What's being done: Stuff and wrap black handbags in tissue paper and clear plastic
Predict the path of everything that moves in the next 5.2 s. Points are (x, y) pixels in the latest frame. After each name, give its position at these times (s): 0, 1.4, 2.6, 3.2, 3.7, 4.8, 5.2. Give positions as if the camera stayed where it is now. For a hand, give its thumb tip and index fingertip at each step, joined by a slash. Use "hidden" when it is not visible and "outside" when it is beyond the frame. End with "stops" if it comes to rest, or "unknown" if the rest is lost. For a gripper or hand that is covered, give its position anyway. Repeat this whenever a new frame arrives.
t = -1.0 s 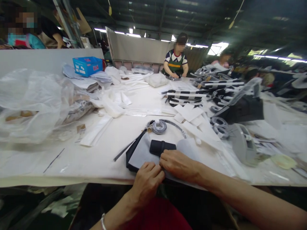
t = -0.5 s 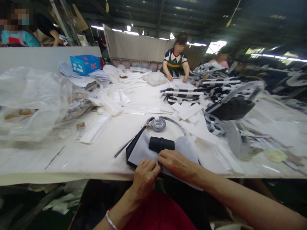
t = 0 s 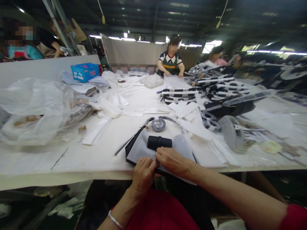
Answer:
black handbag with tissue-covered flap: (156, 148) (154, 146) (154, 145) (153, 135) stops
white rectangular foam pad: hidden hidden hidden (188, 124) (188, 124) (186, 123) (195, 124)
left hand: (155, 164)/(156, 169) (142, 132)/(141, 132) (154, 157)/(156, 142) (143, 146)/(158, 142) (153, 146)/(158, 146) (153, 152)/(160, 147) (154, 153)/(160, 148)
right hand: (159, 158)/(160, 161) (160, 168)/(158, 147) (162, 159)/(156, 147) (165, 144)/(157, 138) (164, 145)/(157, 139) (189, 129)/(189, 123) (200, 126)/(203, 121)

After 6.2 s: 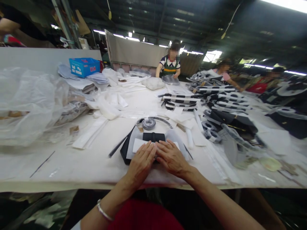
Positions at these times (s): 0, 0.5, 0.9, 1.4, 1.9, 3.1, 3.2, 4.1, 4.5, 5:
translucent wrapping strip: hidden hidden hidden (226, 166) (226, 166) (224, 163) (223, 162) (220, 164) (216, 165) (215, 164)
left hand: (151, 159)/(157, 150) (151, 163)/(156, 155) (153, 157)/(156, 154) (145, 153)/(154, 145) (146, 154)/(153, 147) (142, 156)/(154, 147) stops
right hand: (157, 158)/(153, 150) (164, 166)/(160, 154) (163, 161)/(158, 151) (159, 149)/(157, 148) (164, 156)/(161, 150) (229, 163)/(231, 167) (229, 162)/(231, 167) (225, 169)/(225, 168) (220, 172)/(217, 173) (219, 172)/(215, 170)

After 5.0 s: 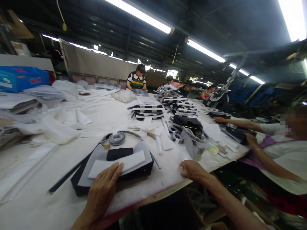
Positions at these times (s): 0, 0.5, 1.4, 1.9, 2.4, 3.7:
black handbag with tissue-covered flap: (115, 164) (116, 164) (111, 146) (105, 145) (111, 162) (120, 158)
white rectangular foam pad: (118, 164) (118, 164) (102, 141) (93, 143) (104, 163) (123, 159)
translucent wrapping strip: (181, 164) (182, 162) (204, 178) (123, 216) (156, 159) (134, 137)
left hand: (108, 180)/(122, 166) (107, 181)/(122, 165) (96, 162)/(96, 151) (91, 164)/(90, 154) (90, 181)/(104, 163) (119, 169)/(127, 160)
right hand: (184, 170)/(182, 169) (184, 165)/(183, 168) (210, 177)/(212, 173) (130, 188)/(133, 184) (130, 141)/(131, 143) (136, 138)/(135, 138)

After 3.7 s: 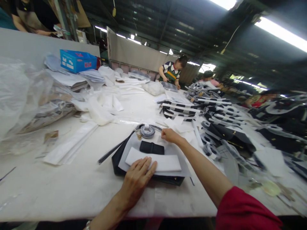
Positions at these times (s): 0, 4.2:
translucent wrapping strip: (162, 135) (158, 148)

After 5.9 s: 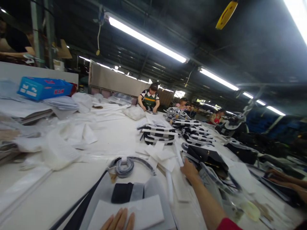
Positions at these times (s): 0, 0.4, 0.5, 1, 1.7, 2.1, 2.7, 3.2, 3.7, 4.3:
black handbag with tissue-covered flap: hidden hidden (123, 208) (125, 214) (129, 216) (129, 213) (127, 210) (124, 214) (124, 214) (122, 213)
white rectangular foam pad: hidden hidden (128, 210) (127, 208) (133, 212) (131, 216) (126, 220) (129, 221) (130, 223) (126, 221)
translucent wrapping strip: (138, 192) (138, 192) (138, 192) (138, 192) (138, 192) (138, 192) (138, 192) (140, 190) (144, 188) outside
white foam tube: (180, 160) (201, 165) (207, 184) outside (143, 207) hidden hidden hidden hidden hidden
right hand: (183, 166)/(183, 162) (203, 179)/(199, 172) (205, 187)/(200, 180) outside outside outside outside/(143, 228) (151, 202)/(142, 196) (140, 194)/(135, 196) (147, 226)/(138, 229)

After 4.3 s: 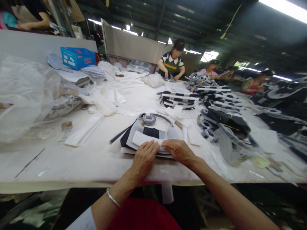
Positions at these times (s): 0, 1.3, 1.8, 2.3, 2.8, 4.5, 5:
translucent wrapping strip: (166, 182) (167, 182) (167, 185) (166, 160) (165, 147) (165, 139) (164, 139)
left hand: (155, 152)/(160, 146) (159, 154)/(164, 150) (159, 155)/(166, 152) (158, 157)/(166, 151) (163, 151)/(161, 154) unknown
right hand: (166, 146)/(160, 147) (172, 158)/(163, 155) (173, 184)/(165, 181) (171, 155)/(163, 156) (166, 145)/(169, 150) (165, 145)/(165, 144) (165, 145)/(165, 144)

